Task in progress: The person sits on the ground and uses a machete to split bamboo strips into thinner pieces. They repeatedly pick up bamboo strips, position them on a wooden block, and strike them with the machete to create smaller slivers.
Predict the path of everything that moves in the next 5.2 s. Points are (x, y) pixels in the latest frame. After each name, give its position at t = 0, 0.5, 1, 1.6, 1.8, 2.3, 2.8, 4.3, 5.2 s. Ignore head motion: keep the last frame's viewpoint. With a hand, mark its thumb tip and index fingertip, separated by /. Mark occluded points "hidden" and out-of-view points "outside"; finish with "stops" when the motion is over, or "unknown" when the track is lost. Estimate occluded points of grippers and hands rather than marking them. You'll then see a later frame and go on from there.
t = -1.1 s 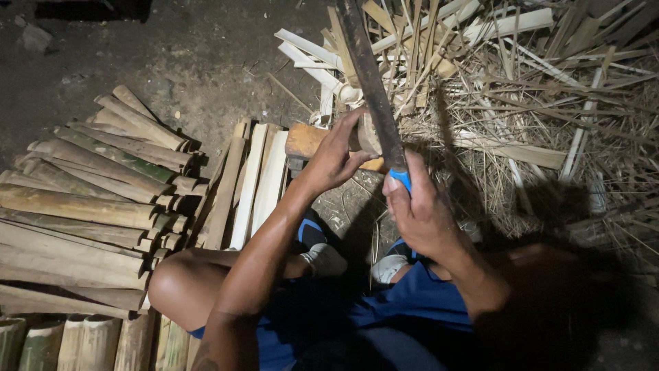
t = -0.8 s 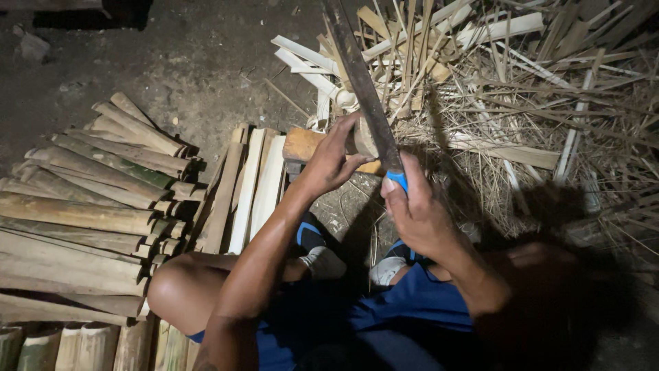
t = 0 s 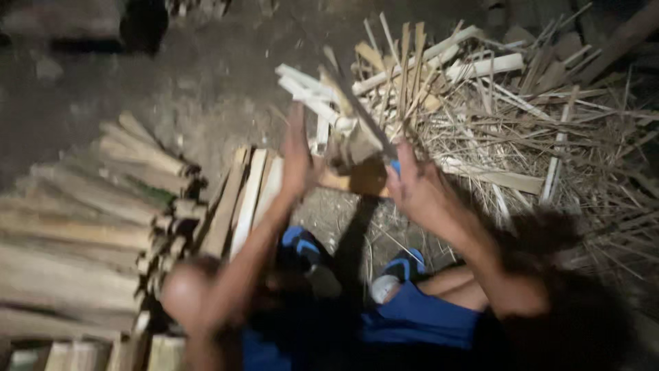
machete with blue handle: (362, 115) (344, 126) (333, 159) (346, 181) (338, 177) (332, 162) (356, 119) (329, 149) (355, 186)
bamboo section: (360, 146) (361, 140) (361, 140) (361, 140) (298, 119) (278, 120) (286, 85) (312, 151) (301, 145)
left hand: (337, 132)/(306, 85) (320, 71)/(300, 70) (319, 116)/(304, 123) (295, 98)/(301, 84) (270, 79)/(283, 76) (238, 81)/(239, 73) (289, 64)/(266, 45) (311, 137)/(304, 131) (269, 114)/(272, 111)
right hand: (393, 165)/(399, 146) (376, 157)/(384, 152) (366, 181)/(366, 169) (362, 206)/(365, 190) (351, 208)/(359, 193) (343, 206)/(345, 205) (354, 149)/(361, 142) (356, 209)/(357, 215) (358, 207)/(360, 214)

